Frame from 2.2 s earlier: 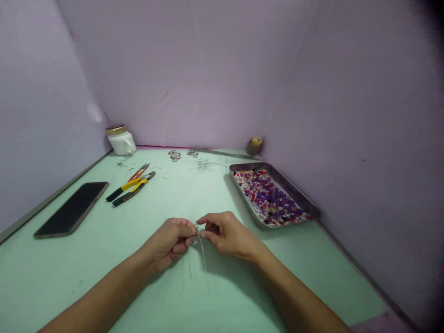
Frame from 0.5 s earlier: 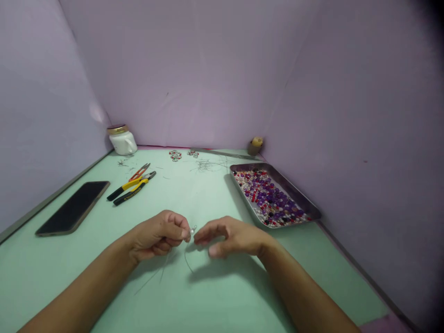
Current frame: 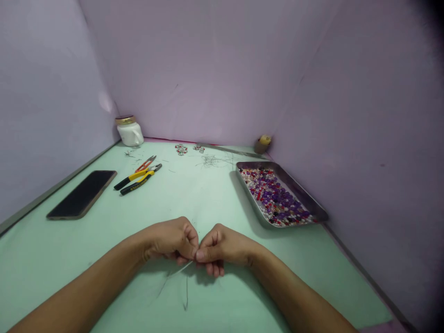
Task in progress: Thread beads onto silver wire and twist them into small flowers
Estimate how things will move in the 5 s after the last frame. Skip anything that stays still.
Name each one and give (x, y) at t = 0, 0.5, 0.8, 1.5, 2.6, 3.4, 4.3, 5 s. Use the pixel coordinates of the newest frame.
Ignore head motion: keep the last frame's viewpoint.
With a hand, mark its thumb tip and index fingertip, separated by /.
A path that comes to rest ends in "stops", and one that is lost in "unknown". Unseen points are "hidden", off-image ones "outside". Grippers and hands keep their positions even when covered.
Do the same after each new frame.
beaded silver wire piece: (194, 259) (205, 212) (198, 220) (193, 224) (200, 217) stops
left hand: (197, 256)/(193, 260) (198, 202)/(191, 214) (191, 201)/(186, 214) (192, 203)/(183, 215) (202, 216)/(198, 219) (188, 214)/(189, 223) (183, 194)/(183, 193) (186, 203)/(190, 209)
right hand: (197, 257)/(200, 266) (209, 208)/(206, 221) (202, 218)/(199, 235) (195, 229)/(192, 232) (201, 223)/(198, 221) (204, 225)/(202, 227) (204, 227)/(201, 230) (205, 221)/(205, 224)

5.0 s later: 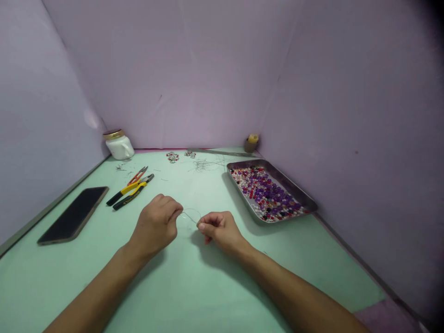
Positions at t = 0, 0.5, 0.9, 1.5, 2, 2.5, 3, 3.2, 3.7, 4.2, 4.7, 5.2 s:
beaded silver wire piece: (196, 223) (195, 224) (192, 232) (193, 239) (197, 220) (194, 223) (195, 222) (195, 222) (197, 225) (196, 227) (194, 228) (193, 224)
left hand: (177, 211)/(182, 216) (184, 216)/(183, 222) (183, 214)/(181, 224) (184, 223)/(191, 226) (179, 220)/(184, 219) (195, 224)/(192, 231) (194, 222)/(193, 227) (194, 221)/(193, 225) (195, 225)/(196, 231) (196, 225)/(194, 230) (195, 227)/(193, 228) (193, 223)/(191, 226)
right hand: (198, 227)/(199, 229) (199, 229)/(197, 230) (196, 239)/(190, 243) (203, 244)/(194, 247) (199, 224)/(199, 226) (196, 227)/(194, 229) (194, 226)/(196, 225) (197, 225)/(197, 222) (197, 224)/(198, 227) stops

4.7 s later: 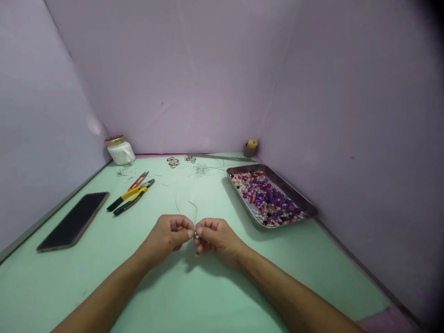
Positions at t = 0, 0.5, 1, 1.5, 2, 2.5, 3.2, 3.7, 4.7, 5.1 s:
beaded silver wire piece: (195, 233) (194, 229) (193, 231) (195, 228) (195, 229) (190, 256) (200, 221) (200, 221) (196, 226) (199, 224)
left hand: (196, 232)/(194, 234) (194, 228)/(192, 231) (193, 231)/(191, 232) (195, 230)/(193, 231) (194, 235)/(188, 235) (197, 250)/(193, 248) (198, 224)/(191, 230) (199, 228)/(193, 233) (169, 209)/(169, 205) (175, 210)/(174, 207)
right hand: (196, 230)/(197, 234) (196, 232)/(196, 233) (197, 235)/(196, 234) (196, 231)/(195, 233) (200, 229)/(199, 233) (193, 262)/(186, 268) (203, 223)/(201, 224) (206, 221)/(202, 222) (198, 230)/(197, 231) (201, 224)/(197, 228)

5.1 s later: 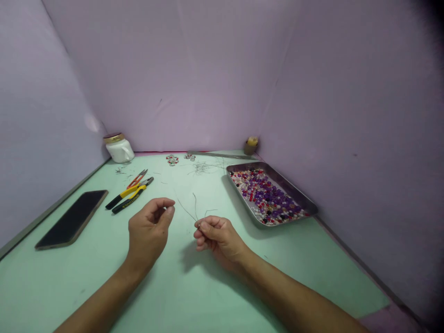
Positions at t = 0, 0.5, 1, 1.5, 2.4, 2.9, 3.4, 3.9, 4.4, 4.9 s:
beaded silver wire piece: (198, 222) (199, 224) (201, 232) (193, 240) (201, 220) (198, 221) (193, 225) (196, 224) (197, 228) (196, 230)
left hand: (174, 208)/(173, 205) (194, 227)/(201, 225) (199, 233)/(196, 245) (192, 228)/(193, 236) (188, 215)/(180, 233) (198, 218)/(199, 216) (194, 217)/(192, 222) (196, 223)/(196, 227) (196, 227)/(197, 231) (195, 230)/(198, 237)
right hand: (200, 223)/(196, 227) (199, 226)/(197, 230) (203, 227)/(198, 231) (193, 246)/(191, 255) (201, 222)/(202, 224) (199, 221)/(199, 224) (194, 228)/(194, 224) (196, 226)/(196, 225) (197, 228)/(197, 229) (199, 232)/(196, 234)

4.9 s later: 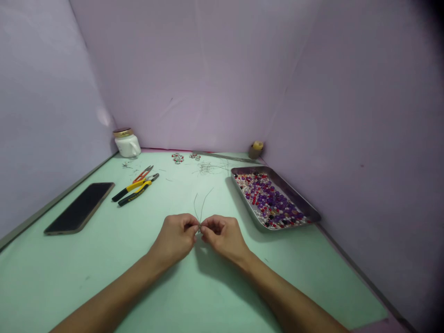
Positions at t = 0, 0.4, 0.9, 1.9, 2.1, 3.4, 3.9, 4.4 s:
left hand: (199, 227)/(201, 234) (198, 227)/(202, 232) (197, 228)/(200, 234) (202, 225)/(199, 224) (202, 221)/(199, 221) (202, 217)/(202, 213) (194, 211)/(193, 216) (195, 210)/(194, 214)
right hand: (202, 229)/(200, 231) (203, 229)/(199, 231) (202, 228)/(199, 229) (203, 225)/(200, 226) (203, 224)/(200, 225) (203, 225)/(199, 230) (199, 229)/(198, 222) (198, 235)/(199, 218)

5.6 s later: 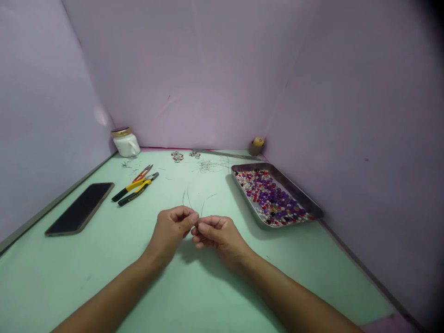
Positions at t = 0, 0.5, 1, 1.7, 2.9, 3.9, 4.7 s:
beaded silver wire piece: (198, 222) (197, 222) (197, 221) (207, 226) (203, 220) (195, 220) (207, 235)
left hand: (199, 215)/(197, 224) (197, 212)/(197, 223) (194, 210)/(195, 220) (185, 217)/(183, 209) (205, 229)/(206, 233) (197, 220)/(193, 225) (208, 239)/(205, 244)
right hand: (199, 227)/(195, 226) (198, 227)/(196, 224) (197, 230)/(198, 224) (211, 218)/(207, 217) (204, 225)/(205, 225) (206, 230)/(205, 232) (204, 224)/(214, 240)

